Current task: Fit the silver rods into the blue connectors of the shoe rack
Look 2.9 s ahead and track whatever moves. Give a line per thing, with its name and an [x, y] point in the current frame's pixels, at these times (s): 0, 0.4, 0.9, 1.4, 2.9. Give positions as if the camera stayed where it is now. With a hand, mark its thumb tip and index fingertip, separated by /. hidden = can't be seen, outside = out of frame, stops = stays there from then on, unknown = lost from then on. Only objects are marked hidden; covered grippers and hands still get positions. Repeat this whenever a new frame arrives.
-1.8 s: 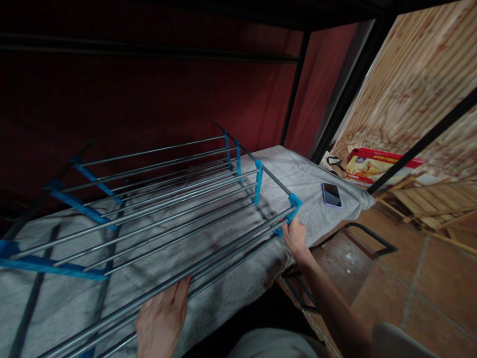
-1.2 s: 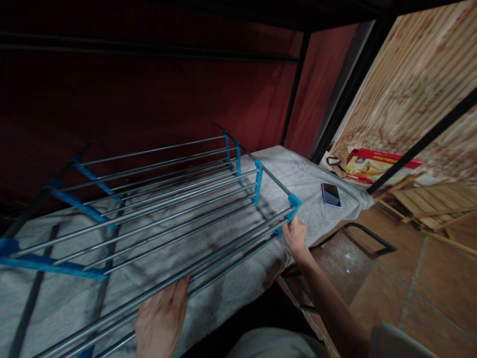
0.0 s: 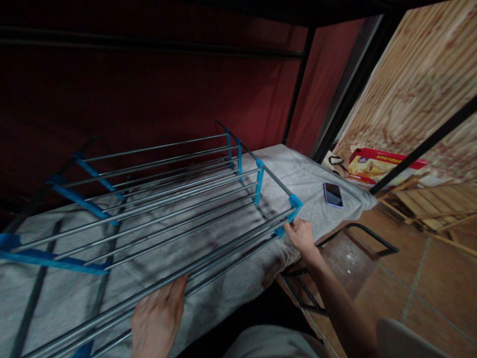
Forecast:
left hand: [178, 288]/[186, 274] [174, 290]/[185, 275] [175, 289]/[186, 273] [174, 289]/[185, 273] [240, 251]/[247, 237]
right hand: [284, 219]/[287, 228] [283, 224]/[284, 225] [283, 221]/[282, 219] [284, 221]/[282, 220] [296, 216]/[286, 216]

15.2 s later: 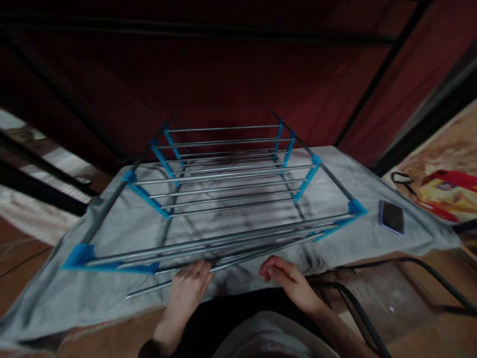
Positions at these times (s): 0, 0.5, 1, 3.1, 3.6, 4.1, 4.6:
shoe rack with blue connectors: [224, 194] [224, 194] [224, 194] hidden [225, 202] [218, 205] [219, 203]
silver metal rod: [231, 263] [241, 262] [234, 258] stops
right hand: [269, 269]/[262, 277] [186, 284]/[178, 275] [175, 274]/[168, 278] [173, 273]/[167, 275] [177, 271]/[169, 271] [179, 270]/[173, 272] [175, 271]/[164, 266]

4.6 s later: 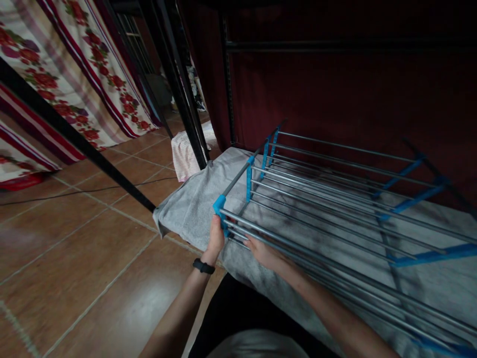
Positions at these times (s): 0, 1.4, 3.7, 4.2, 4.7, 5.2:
shoe rack with blue connectors: [320, 215] [319, 210] hidden [304, 202] [308, 202] [313, 201]
silver metal rod: [294, 270] [292, 265] [316, 273] [313, 275] [324, 271] [332, 257]
right hand: [244, 242]/[237, 232] [242, 237]/[234, 231] [245, 252]/[243, 250] [241, 259]/[239, 255] [263, 258]/[260, 254] [284, 251]/[277, 241]

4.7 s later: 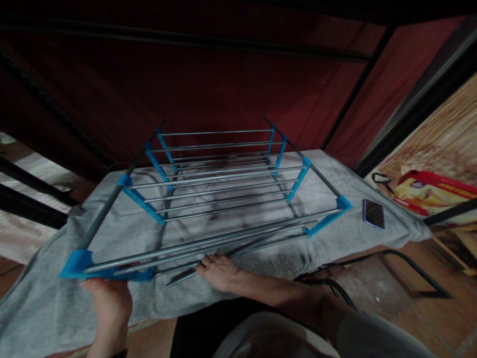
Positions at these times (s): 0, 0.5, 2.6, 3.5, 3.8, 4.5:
shoe rack with blue connectors: [218, 196] [223, 192] [233, 199] [235, 198] [230, 196] [220, 191]
silver metal rod: [242, 249] [246, 231] stops
left hand: [86, 274]/[118, 248] [87, 275]/[113, 256] [92, 287]/[121, 273] [143, 286]/[148, 276] unknown
right hand: [204, 275]/[201, 272] [221, 251]/[212, 247] [215, 265]/[203, 261] [212, 265]/[201, 261] [210, 265]/[201, 261] [278, 248]/[270, 245]

